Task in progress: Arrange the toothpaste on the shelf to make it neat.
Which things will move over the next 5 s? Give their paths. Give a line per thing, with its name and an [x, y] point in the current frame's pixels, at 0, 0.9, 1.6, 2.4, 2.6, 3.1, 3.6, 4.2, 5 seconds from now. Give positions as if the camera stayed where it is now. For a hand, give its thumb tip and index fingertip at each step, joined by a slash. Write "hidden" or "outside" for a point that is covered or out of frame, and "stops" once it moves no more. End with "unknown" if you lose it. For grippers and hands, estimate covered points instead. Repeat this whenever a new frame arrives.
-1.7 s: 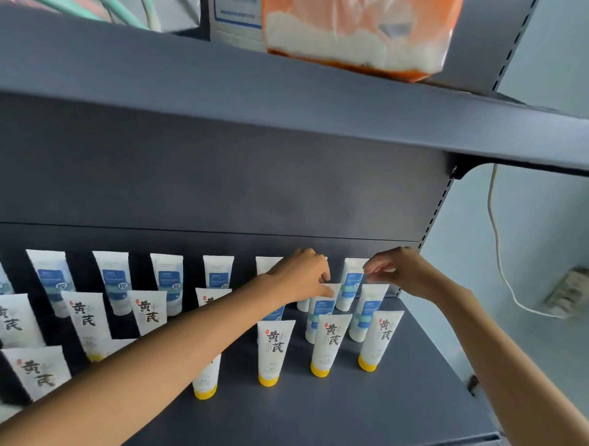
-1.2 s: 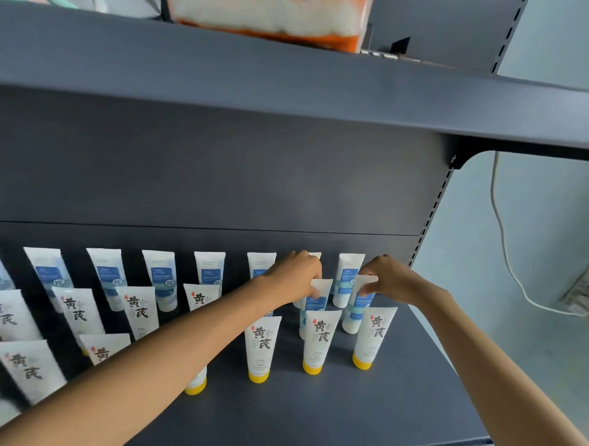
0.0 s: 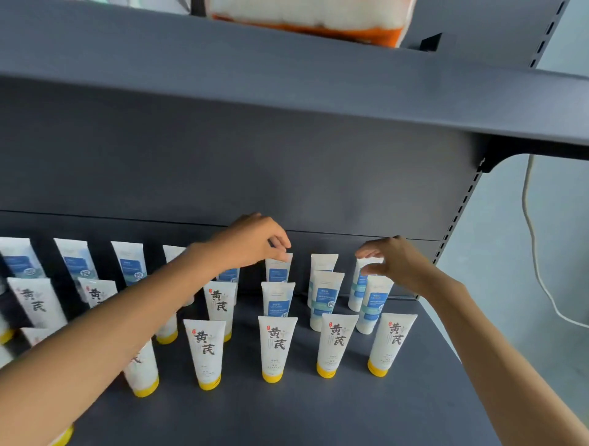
white tube with yellow cap: [220, 306] [216, 300] [219, 294] [197, 295] stops
white tube with yellow cap: [167, 329] [167, 329] [167, 329] [167, 329] [143, 302] [153, 301] [148, 300] [80, 302] [80, 302]
white tube with yellow cap: [98, 292] [98, 292] [98, 292] [98, 292] [94, 306] [98, 300] [99, 295] [56, 299] [56, 299]
white tube with yellow cap: [39, 303] [39, 303] [39, 303] [39, 303] [39, 303] [39, 303] [39, 303] [39, 303] [19, 295]
left hand: [291, 259]/[290, 248] [221, 294]/[225, 278] [219, 282]/[224, 268] [113, 274]/[124, 261] [93, 295]/[107, 280] [102, 285]/[110, 272] [105, 277]/[115, 263] outside outside
right hand: [362, 273]/[357, 257] [276, 291]/[270, 275] [279, 286]/[273, 271] [176, 268]/[172, 255] [144, 290]/[147, 275] [157, 287]/[159, 269] [155, 286]/[158, 267] [21, 272]/[24, 254] [45, 279]/[47, 266]

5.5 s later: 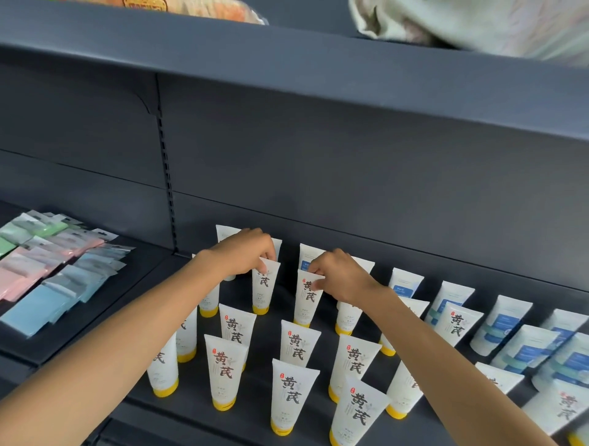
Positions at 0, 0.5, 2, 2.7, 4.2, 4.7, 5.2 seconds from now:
white tube with yellow cap: [209, 300] [205, 285] [221, 266] stops
white tube with yellow cap: [186, 336] [186, 336] [179, 326] [200, 300] [195, 291] stops
white tube with yellow cap: [237, 326] [237, 326] [236, 326] [241, 324] [254, 325] stops
white tube with yellow cap: [352, 363] [352, 363] [352, 363] [352, 363] [352, 363] [354, 359] [356, 351]
left hand: [263, 270]/[269, 262] [216, 268]/[227, 250] [177, 301]/[187, 287] [201, 286]/[209, 278] [312, 324]/[322, 301] [306, 339]/[297, 334] [306, 326]/[305, 316]
right hand: [313, 285]/[309, 273] [314, 276]/[309, 254] [229, 322]/[241, 315] [233, 321]/[237, 307] [321, 305]/[318, 288] [353, 358]/[358, 348] [356, 339]/[351, 317]

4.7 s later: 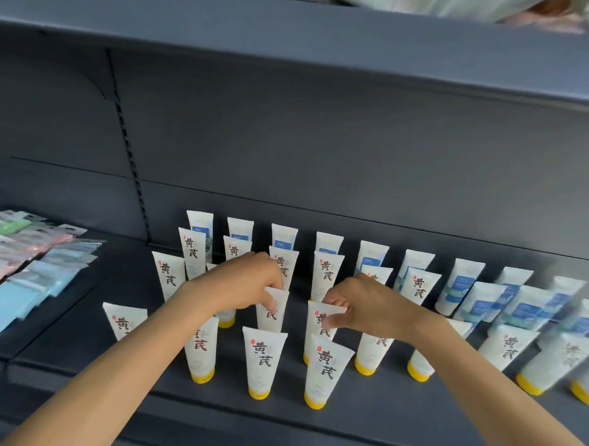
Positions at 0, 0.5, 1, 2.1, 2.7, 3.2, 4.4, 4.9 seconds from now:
white tube with yellow cap: [321, 322] [325, 315] [327, 311] stops
white tube with yellow cap: [372, 351] [372, 351] [372, 351] [395, 333] [392, 333] [386, 330] stops
white tube with yellow cap: [425, 362] [425, 362] [425, 362] [452, 352] [439, 337] [431, 337] stops
white tube with yellow cap: [552, 364] [552, 364] [552, 364] [552, 364] [552, 364] [552, 364] [552, 364] [542, 358]
left hand: [278, 309]/[269, 305] [279, 298]/[278, 289] [286, 299]/[292, 281] [388, 317]/[381, 317] [388, 318]/[387, 311] [489, 314]/[488, 288] [517, 335]/[508, 330] [517, 337]/[511, 330]
right hand: [320, 321]/[326, 312] [325, 305]/[321, 287] [326, 301]/[323, 281] [442, 329]/[429, 311] [434, 316]/[423, 298] [502, 310]/[494, 295] [563, 345]/[544, 325] [554, 342]/[539, 323]

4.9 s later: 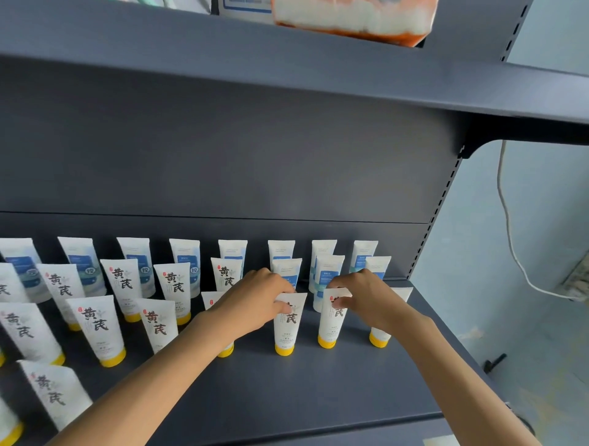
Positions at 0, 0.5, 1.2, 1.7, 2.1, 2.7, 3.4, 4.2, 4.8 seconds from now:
white tube with yellow cap: [386, 322] [388, 317] [379, 312] [346, 326] hidden hidden hidden hidden hidden
white tube with yellow cap: [56, 394] [56, 394] [56, 394] [56, 394] [56, 394] [24, 401] outside outside outside
left hand: [294, 304]/[292, 299] [341, 296]/[336, 282] [337, 297]/[339, 286] [215, 289]/[224, 266] outside outside outside/[15, 345] outside outside
right hand: [333, 301]/[327, 286] [389, 300]/[385, 283] [386, 295]/[370, 288] unknown

